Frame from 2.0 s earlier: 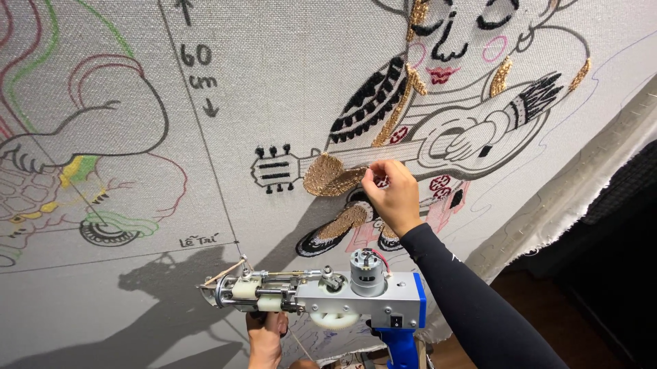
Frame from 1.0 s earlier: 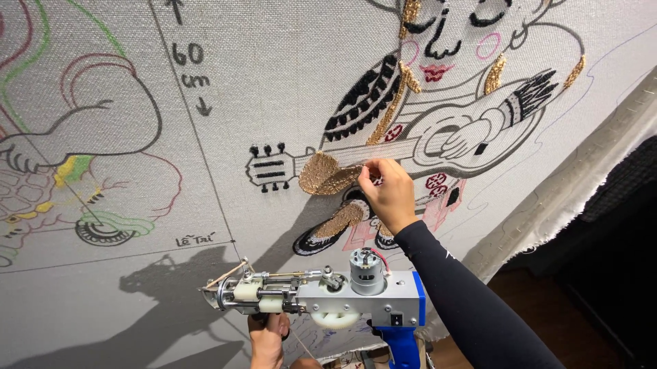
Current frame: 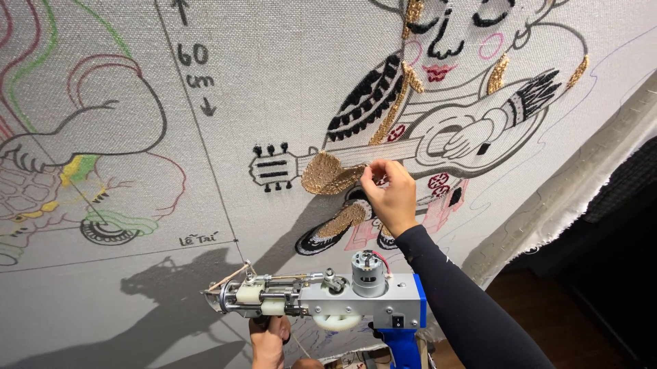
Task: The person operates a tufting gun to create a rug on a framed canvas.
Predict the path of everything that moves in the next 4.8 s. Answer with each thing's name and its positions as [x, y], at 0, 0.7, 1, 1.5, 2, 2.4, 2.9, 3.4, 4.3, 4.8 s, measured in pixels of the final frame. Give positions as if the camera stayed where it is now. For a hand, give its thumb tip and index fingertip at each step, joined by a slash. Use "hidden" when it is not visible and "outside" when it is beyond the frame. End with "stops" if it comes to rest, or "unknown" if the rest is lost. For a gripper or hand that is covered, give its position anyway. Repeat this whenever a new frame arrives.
left hand: [280, 305]/[282, 320] [276, 309]/[275, 311] [279, 308]/[279, 313] [279, 311]/[278, 315] [276, 312]/[275, 318] [279, 310]/[278, 317] [275, 315]/[277, 323] stops
right hand: [368, 169]/[374, 169] [367, 167]/[375, 169] [373, 172]/[379, 173] [369, 170]/[374, 165] [365, 167]/[373, 167] [383, 177]/[382, 173] [370, 186]/[375, 163] [363, 194]/[372, 162] [360, 200]/[371, 164] [357, 198]/[360, 164]

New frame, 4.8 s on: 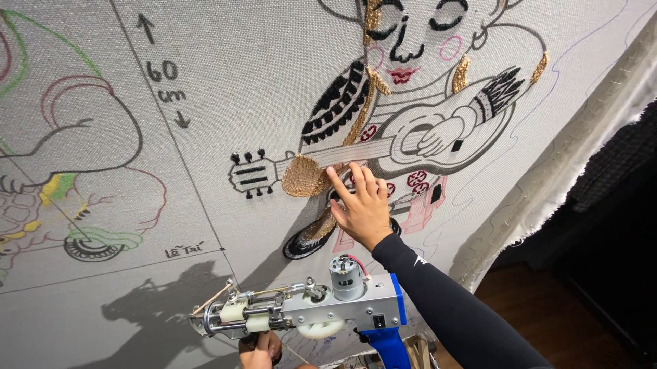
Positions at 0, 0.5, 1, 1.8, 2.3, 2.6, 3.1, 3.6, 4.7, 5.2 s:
left hand: [268, 324]/[271, 327] [267, 328]/[269, 327] [265, 332]/[269, 341] [260, 333]/[263, 341] [258, 333]/[262, 344] [259, 331]/[262, 346] [261, 334]/[263, 346] [258, 335]/[262, 344] stops
right hand: [333, 201]/[331, 168] [337, 205]/[347, 170] [331, 182]/[337, 177] [332, 193]/[340, 193] [329, 182]/[333, 182] [331, 186]/[336, 189] [328, 183]/[332, 182] [331, 188]/[336, 189] [324, 185]/[332, 182] [324, 202]/[330, 202]

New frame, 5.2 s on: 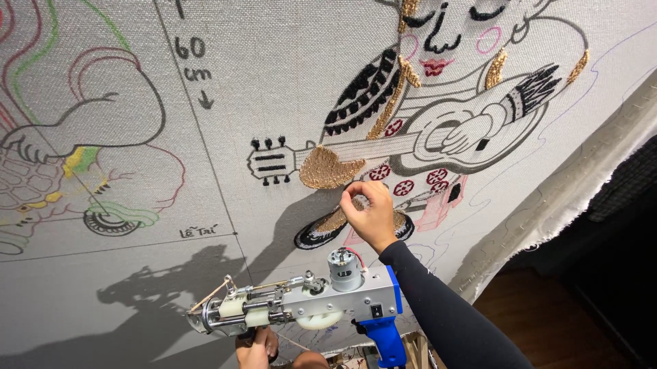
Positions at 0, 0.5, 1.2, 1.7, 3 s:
right hand: [344, 196]/[349, 196] [350, 194]/[352, 189] [351, 176]/[358, 180] [349, 176]/[357, 176] [356, 176]/[360, 177]

